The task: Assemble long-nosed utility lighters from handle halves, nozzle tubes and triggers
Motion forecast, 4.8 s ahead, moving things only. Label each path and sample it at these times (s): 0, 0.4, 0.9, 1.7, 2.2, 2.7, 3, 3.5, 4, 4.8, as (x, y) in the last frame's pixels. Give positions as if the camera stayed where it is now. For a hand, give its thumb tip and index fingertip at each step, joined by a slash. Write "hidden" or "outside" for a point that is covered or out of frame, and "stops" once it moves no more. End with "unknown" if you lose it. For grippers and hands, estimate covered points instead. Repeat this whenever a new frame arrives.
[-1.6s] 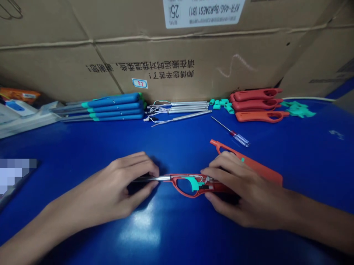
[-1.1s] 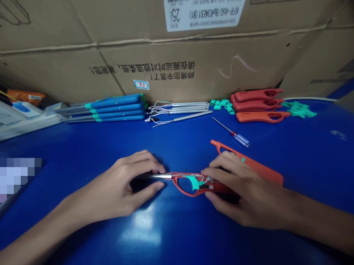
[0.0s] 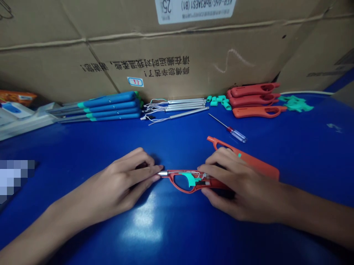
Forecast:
left hand: (156, 178)/(167, 173) (155, 177)/(162, 177) (154, 176)/(162, 177) (158, 176)/(166, 172) (159, 179)/(182, 172) (162, 179)/(180, 176) (170, 182)/(179, 176) (174, 187)/(179, 177) (174, 186)/(181, 172) (176, 174)/(180, 176)
right hand: (207, 188)/(198, 178) (207, 188)/(198, 178) (207, 188)/(199, 180) (207, 188)/(195, 176) (208, 188)/(189, 178) (207, 188)/(191, 178) (206, 190)/(192, 179) (206, 189)/(193, 178) (205, 189)/(191, 179) (205, 187)/(193, 182)

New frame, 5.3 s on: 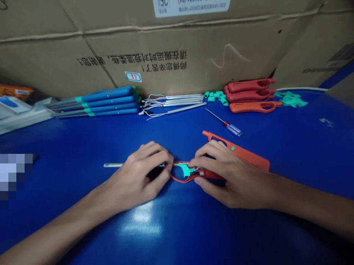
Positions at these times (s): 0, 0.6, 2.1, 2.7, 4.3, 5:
left hand: (170, 165)/(172, 171) (169, 166)/(171, 169) (171, 178)/(174, 165) (171, 179)/(177, 166) (168, 176)/(175, 168) (168, 174)/(176, 169)

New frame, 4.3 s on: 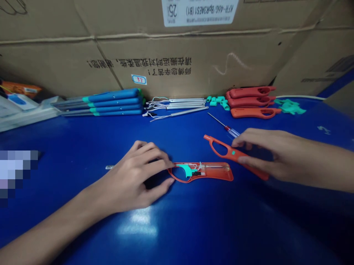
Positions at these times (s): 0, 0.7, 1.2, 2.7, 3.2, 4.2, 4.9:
orange lighter body with metal nozzle and green trigger: (191, 172) (193, 173) (193, 173) (194, 174) (193, 171) (192, 178) (191, 179)
orange handle cover half with green switch: hidden (238, 150) (237, 151) (236, 150) (234, 151) (218, 168) (203, 170)

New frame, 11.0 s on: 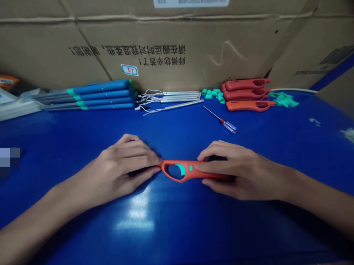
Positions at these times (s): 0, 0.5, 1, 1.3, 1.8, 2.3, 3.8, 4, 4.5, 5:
orange lighter body with metal nozzle and green trigger: (185, 172) (190, 166) (191, 166) (191, 166) (191, 166) (192, 166) (192, 175) (188, 170) stops
orange handle cover half with green switch: (195, 169) (200, 163) (201, 163) (202, 163) (202, 164) (202, 164) (206, 179) (202, 175) stops
left hand: (158, 171)/(165, 168) (160, 168)/(170, 166) (165, 168)/(173, 164) (164, 167)/(172, 162) (164, 168)/(173, 163) (162, 168)/(170, 165) (149, 169)/(170, 161) (163, 169)/(177, 155) (166, 173)/(181, 155) (166, 176)/(183, 159)
right hand: (208, 179)/(198, 174) (211, 172)/(203, 171) (210, 172)/(201, 169) (210, 172)/(200, 169) (211, 172)/(203, 169) (209, 172)/(204, 172) (203, 182)/(188, 178) (194, 180)/(193, 178) (193, 188)/(186, 176) (201, 209)/(174, 172)

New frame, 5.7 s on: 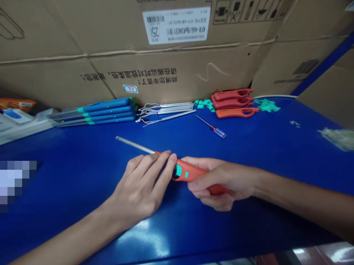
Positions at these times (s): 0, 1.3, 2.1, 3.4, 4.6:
orange lighter body with metal nozzle and green trigger: (181, 171) (180, 173) (180, 176) (175, 159) (178, 169)
orange handle cover half with green switch: (192, 174) (189, 171) (190, 173) (186, 162) (189, 172)
left hand: (163, 174)/(175, 160) (173, 184)/(173, 171) (176, 180)/(178, 172) (171, 164)/(160, 177) (197, 201)/(194, 192)
right hand: (189, 192)/(170, 170) (191, 179)/(184, 170) (188, 174)/(187, 176) (190, 170)/(191, 168) (193, 182)/(189, 178)

